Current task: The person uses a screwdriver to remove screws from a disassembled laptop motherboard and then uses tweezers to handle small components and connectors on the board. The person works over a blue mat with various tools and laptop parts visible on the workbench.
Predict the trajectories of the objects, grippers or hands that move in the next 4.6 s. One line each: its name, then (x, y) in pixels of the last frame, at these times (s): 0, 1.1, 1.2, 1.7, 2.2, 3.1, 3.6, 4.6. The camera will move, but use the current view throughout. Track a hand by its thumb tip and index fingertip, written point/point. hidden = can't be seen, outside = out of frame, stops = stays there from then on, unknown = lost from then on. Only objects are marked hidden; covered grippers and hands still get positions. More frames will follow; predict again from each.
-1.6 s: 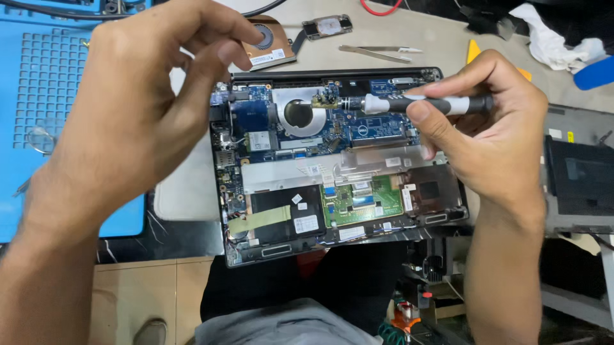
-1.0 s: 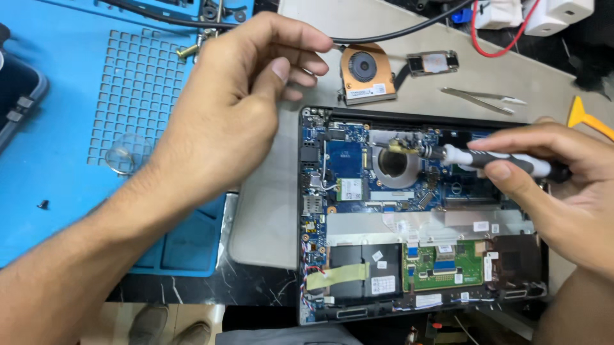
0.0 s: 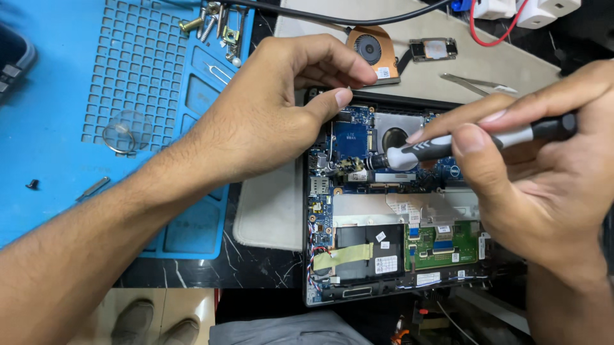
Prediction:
black and white precision screwdriver: (436, 149) (430, 154) (419, 160) hidden hidden hidden hidden hidden
left hand: (349, 91)/(376, 82) (351, 94)/(375, 85) (353, 93)/(374, 85) (416, 187)/(402, 198) (385, 159)/(365, 153) (416, 177)/(434, 171) (390, 195)/(396, 193) (385, 184)/(414, 156)
right hand: (462, 125)/(507, 114) (444, 130)/(502, 125) (430, 144)/(484, 138) (447, 131)/(384, 103) (402, 118)/(374, 70) (463, 93)/(413, 39) (411, 132)/(369, 40) (408, 123)/(362, 35)

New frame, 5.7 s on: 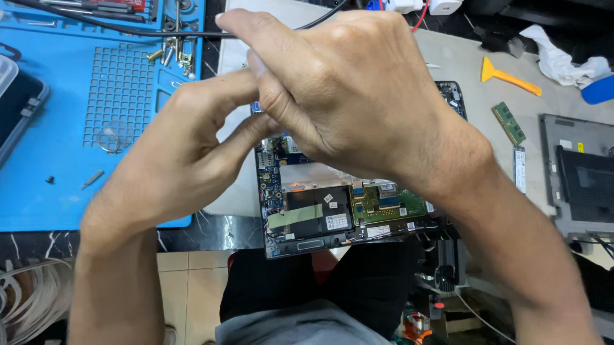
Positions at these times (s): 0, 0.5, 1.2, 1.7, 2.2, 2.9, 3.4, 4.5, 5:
black and white precision screwdriver: hidden hidden (327, 107) (406, 117) (401, 123) (389, 115) (385, 102) (402, 99) (341, 61)
left hand: (281, 113)/(296, 124) (288, 117)/(298, 135) (227, 117)/(236, 115) (290, 147)/(286, 139) (287, 145)/(289, 144) (244, 116)/(247, 102) (248, 92)/(270, 69) (233, 90)/(250, 64) (239, 92)/(255, 68)
right hand: (264, 58)/(233, 18) (270, 64)/(243, 25) (309, 118)/(323, 90) (446, 114)/(453, 101) (432, 124)/(440, 113) (421, 117)/(431, 108) (399, 106)/(408, 93) (414, 99)/(429, 95) (354, 51)/(376, 28)

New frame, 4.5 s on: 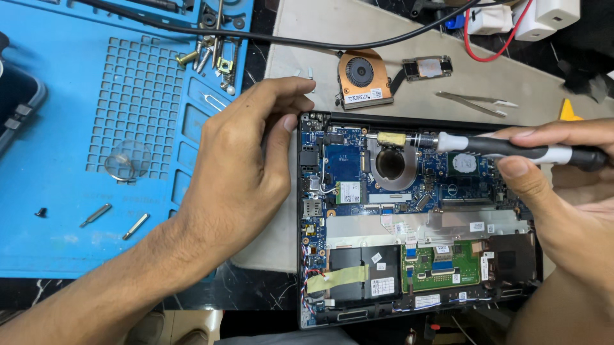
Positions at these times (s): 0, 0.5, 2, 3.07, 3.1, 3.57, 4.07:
black and white precision screwdriver: (480, 145) (437, 105) (418, 97) (408, 78) (412, 77) (379, 80) (389, 75)
left hand: (284, 117)/(310, 86) (291, 120)/(316, 92) (281, 125)/(323, 118) (275, 120)/(317, 109) (277, 119)/(316, 107) (275, 108)/(312, 91) (397, 87)/(400, 70)
right hand: (498, 149)/(516, 146) (460, 97)/(501, 72) (435, 72)/(484, 57) (372, 59)/(418, 59) (365, 59)/(414, 70) (382, 51)/(358, 39) outside

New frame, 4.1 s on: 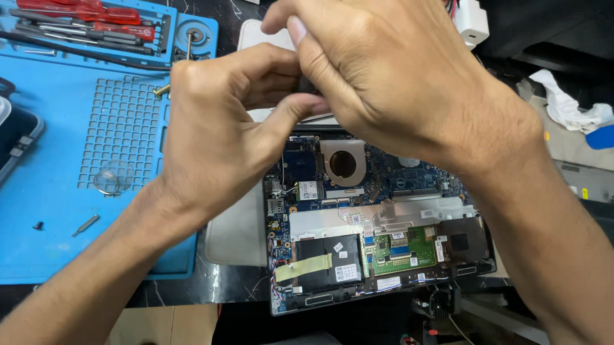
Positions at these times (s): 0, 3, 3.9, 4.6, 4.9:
left hand: (321, 96)/(318, 83) (319, 119)/(327, 109) (233, 63)/(248, 93) (322, 115)/(318, 117) (327, 119)/(327, 118)
right hand: (297, 27)/(285, 23) (289, 50)/(262, 18) (316, 108)/(311, 55) (467, 102)/(471, 109) (466, 92)/(465, 109)

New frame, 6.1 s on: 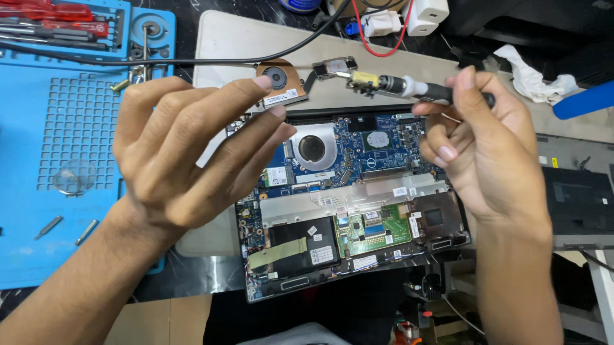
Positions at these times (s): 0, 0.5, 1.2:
left hand: (290, 121)/(279, 111) (322, 133)/(342, 82) (319, 135)/(331, 90)
right hand: (463, 73)/(453, 89) (474, 91)/(490, 80) (429, 74)/(451, 71)

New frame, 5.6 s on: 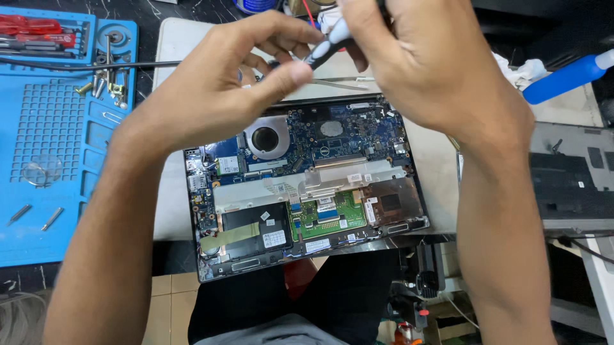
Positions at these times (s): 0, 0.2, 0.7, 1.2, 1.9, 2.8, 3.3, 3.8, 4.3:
black and white precision screwdriver: (331, 40) (352, 53) (379, 79) (373, 87) (387, 93) (408, 61) (404, 63) (396, 63) (374, 43)
left hand: (310, 67)/(320, 46) (244, 48)/(279, 52) (286, 95)/(285, 92) (305, 96)/(302, 91) (338, 111)/(335, 95) (304, 95)/(341, 85) (311, 93)/(340, 86) stops
right hand: outside/(361, 48) outside/(380, 21) (440, 54)/(412, 70) (426, 64)/(399, 78) (430, 74)/(417, 63) (402, 50)/(438, 10) (392, 62)/(427, 11) (374, 39)/(412, 54) (353, 30)/(357, 32)

